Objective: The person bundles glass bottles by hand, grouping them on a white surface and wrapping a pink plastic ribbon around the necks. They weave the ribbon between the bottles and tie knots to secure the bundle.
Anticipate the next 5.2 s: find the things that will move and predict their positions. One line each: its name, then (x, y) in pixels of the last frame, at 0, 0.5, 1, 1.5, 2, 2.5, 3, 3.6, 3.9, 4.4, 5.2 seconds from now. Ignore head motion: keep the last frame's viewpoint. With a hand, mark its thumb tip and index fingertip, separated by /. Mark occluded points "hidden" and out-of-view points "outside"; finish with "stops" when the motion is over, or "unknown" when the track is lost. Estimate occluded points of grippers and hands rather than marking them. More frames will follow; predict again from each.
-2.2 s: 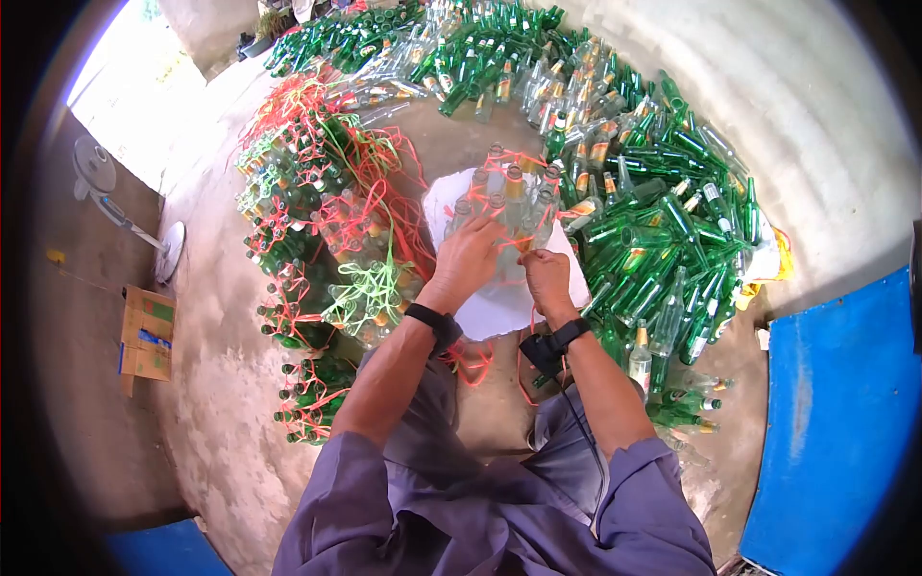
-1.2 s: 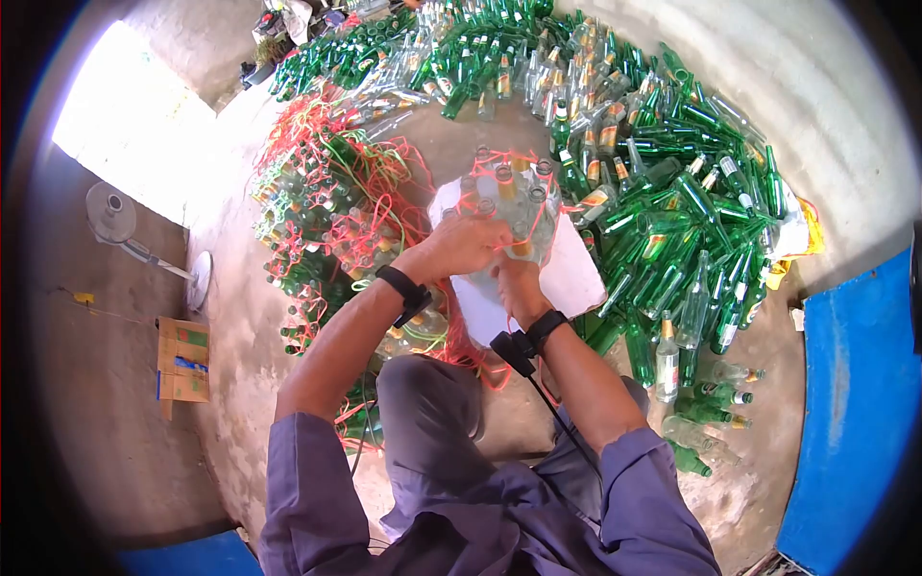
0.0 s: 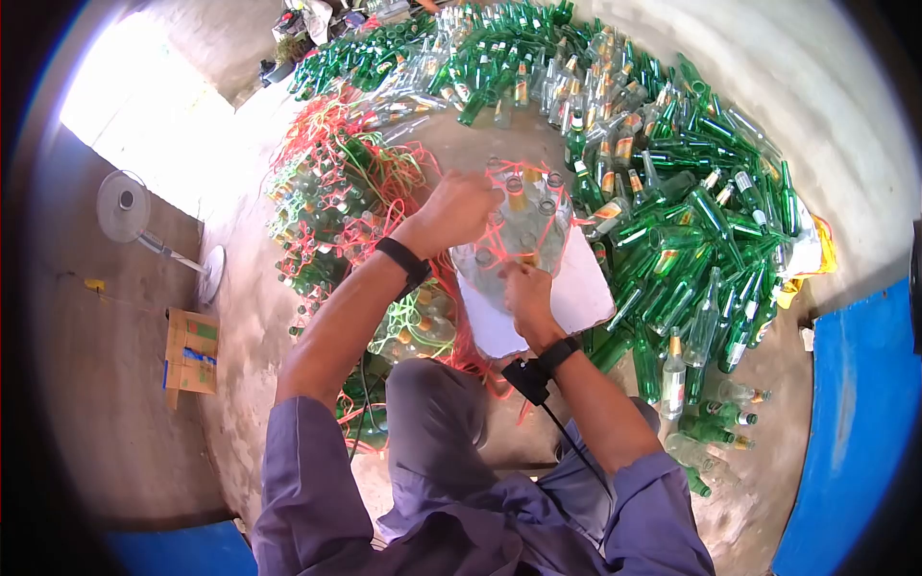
pink plastic ribbon: (500, 251) (505, 249) (506, 255) (504, 262) (520, 263) (520, 264) (525, 272) (531, 271) (530, 263) (528, 217) (548, 244)
left hand: (477, 208)/(486, 207) (488, 203)/(506, 197) (496, 203)/(505, 207) (502, 203)/(509, 205) (513, 257)/(528, 227) (508, 267)/(518, 247) (502, 261)/(513, 251) (500, 257)/(514, 246) (500, 254)/(515, 242) (503, 260)/(514, 250) (502, 258)/(516, 251)
right hand: (506, 262)/(500, 275) (507, 261)/(498, 275) (507, 268)/(500, 283) (507, 274)/(503, 295) (512, 287)/(510, 293) (521, 281)/(513, 293) (534, 281)/(528, 298) (542, 280)/(540, 296) (541, 272)/(552, 282) (529, 222)/(543, 225) (554, 233)/(556, 235)

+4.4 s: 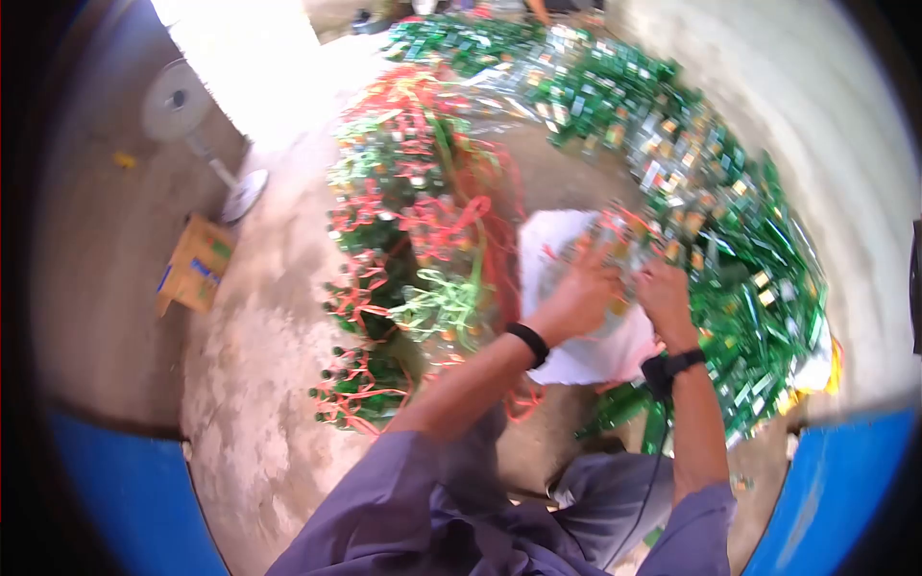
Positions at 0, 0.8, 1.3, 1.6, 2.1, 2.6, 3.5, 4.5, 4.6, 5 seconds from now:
pink plastic ribbon: (634, 269) (638, 298) (637, 293) (635, 297) (635, 291) (631, 286) (631, 282) (633, 278) (632, 279) (629, 286)
left hand: (602, 300)/(615, 295) (605, 299)/(619, 297) (591, 306)/(608, 263) (589, 303)/(607, 258) (620, 278)/(647, 265) (621, 278)/(645, 262) (623, 234)/(629, 240) (630, 222)/(631, 222) (627, 221)/(634, 224) (622, 227)/(628, 230)
right hand: (634, 274)/(643, 281) (648, 291)/(647, 293) (642, 297)/(635, 298) (640, 293)/(637, 294) (630, 290)/(623, 301) (626, 288)/(625, 303) (634, 293)/(627, 304) (639, 288)/(634, 296) (638, 289)/(634, 296) (637, 298)/(631, 305)

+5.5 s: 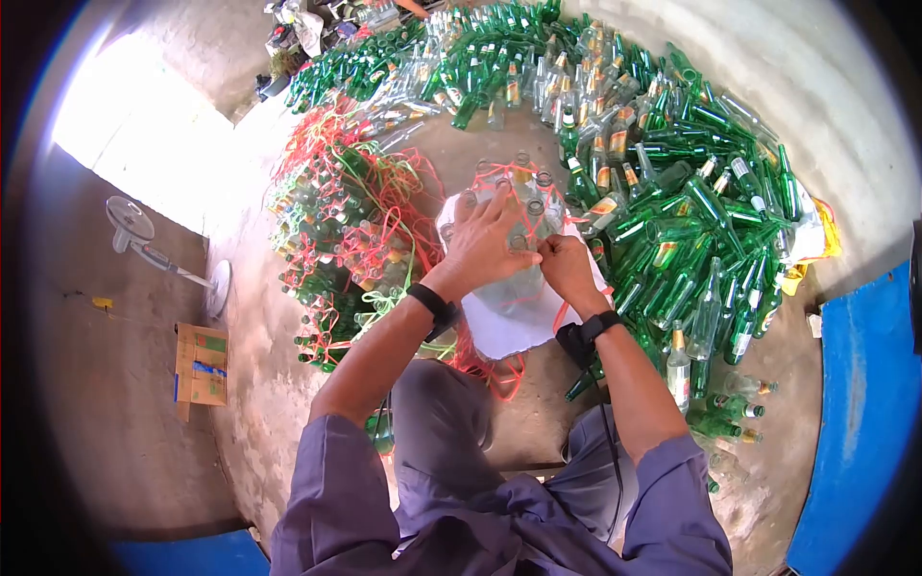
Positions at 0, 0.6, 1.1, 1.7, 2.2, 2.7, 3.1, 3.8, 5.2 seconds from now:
pink plastic ribbon: (539, 248) (545, 252) (546, 260) (544, 265) (541, 260) (565, 271) (571, 267) (589, 269) (635, 278)
left hand: (530, 255)/(522, 205) (524, 257)/(521, 208) (522, 252)/(518, 207) (520, 254)/(518, 210) (527, 256)/(531, 252) (527, 255)/(528, 252) stops
right hand: (542, 244)/(541, 253) (547, 252)/(551, 263) (547, 258)/(551, 269) (552, 263)/(548, 277) (547, 259)/(541, 277) (579, 285)/(569, 282) (588, 265)/(583, 269) (617, 269)/(620, 286) (768, 297)/(752, 331)

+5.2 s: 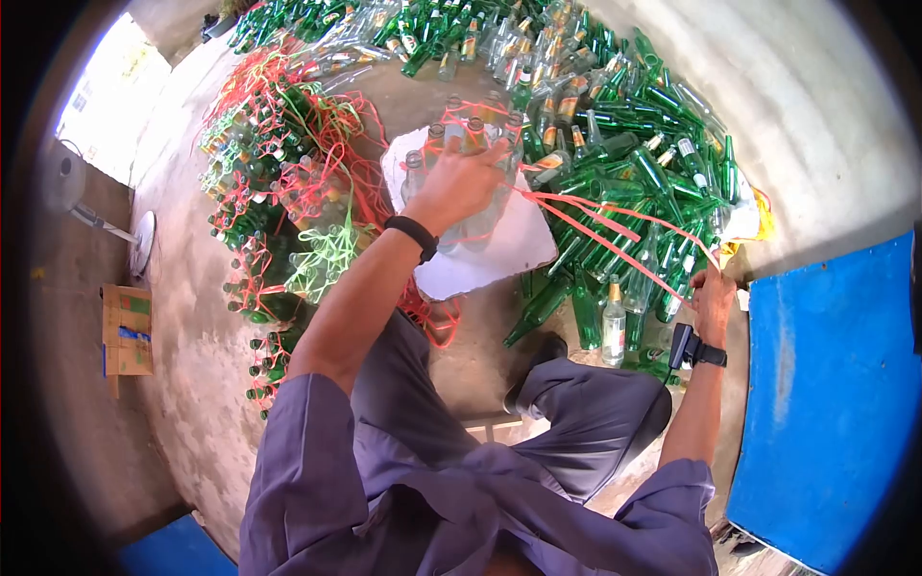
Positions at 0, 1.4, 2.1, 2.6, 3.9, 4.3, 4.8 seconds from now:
pink plastic ribbon: (598, 219) (520, 207) (516, 206) (518, 203) (509, 209) (515, 208) (517, 204)
right hand: (716, 252)/(699, 281) (544, 194)/(533, 209) (586, 179)/(582, 177) (524, 201)/(524, 193) (514, 208)/(506, 203) (516, 214)/(518, 212) (519, 210)/(522, 216)

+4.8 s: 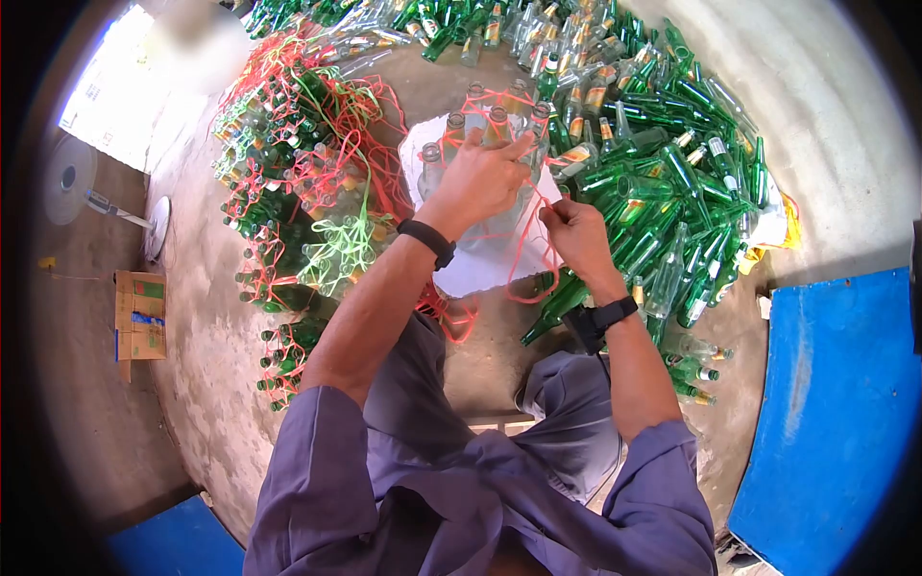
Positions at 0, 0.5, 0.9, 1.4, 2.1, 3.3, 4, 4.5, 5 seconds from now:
pink plastic ribbon: (542, 204) (539, 205) (536, 208) (538, 213) (545, 198) (530, 192) (521, 194) stops
left hand: (516, 179)/(514, 183) (515, 181)/(515, 181) (529, 198)/(516, 184) (532, 216)/(532, 199) (530, 179)/(534, 175) (495, 165)/(508, 154) (494, 211)/(493, 205) (508, 266)/(508, 258) (502, 220)/(503, 207)
right hand: (544, 211)/(547, 217) (543, 214)/(547, 225) (542, 215)/(547, 227) (541, 218)/(545, 227) (543, 204)/(542, 208) (531, 208)/(535, 199) (533, 201)/(522, 213) stops

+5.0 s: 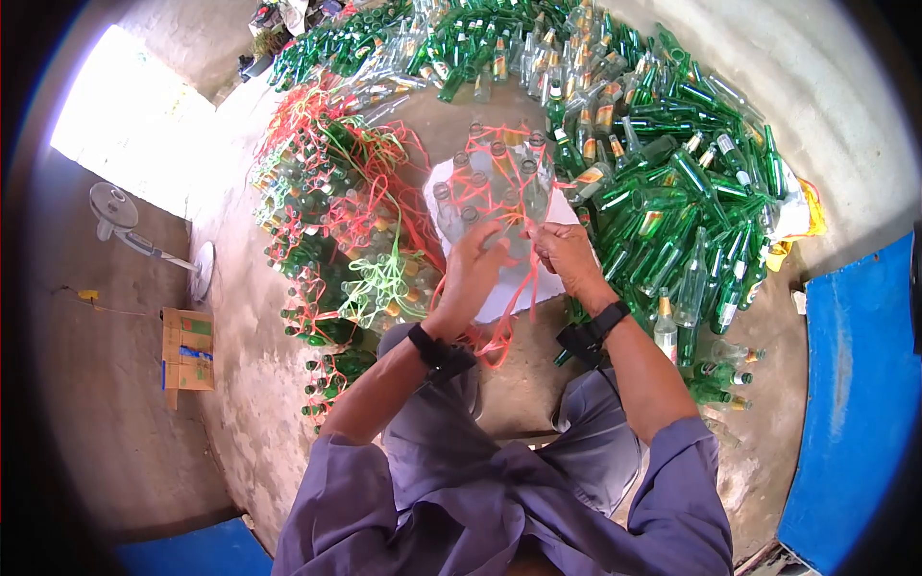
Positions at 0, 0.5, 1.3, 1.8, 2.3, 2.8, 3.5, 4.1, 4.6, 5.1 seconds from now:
pink plastic ribbon: (519, 222) (522, 226) (519, 214) (521, 215) (522, 219) (522, 212) (519, 213) (532, 226) (537, 227) (542, 236)
left hand: (504, 244)/(507, 232) (517, 226)/(523, 236) (475, 196)/(480, 203) (488, 205)/(498, 216) (507, 178)/(503, 198) (496, 160)/(497, 178) (486, 165)/(481, 183) (498, 179)/(511, 156) (520, 201)/(511, 168) (516, 195)/(511, 170)
right hand: (531, 227)/(522, 239) (532, 231)/(523, 242) (532, 215)/(534, 235) (535, 219)/(542, 238) (531, 219)/(536, 238) (535, 210)/(535, 223) (532, 214)/(537, 232) (543, 231)/(543, 242) (543, 233)/(544, 246) (546, 245)/(547, 255)

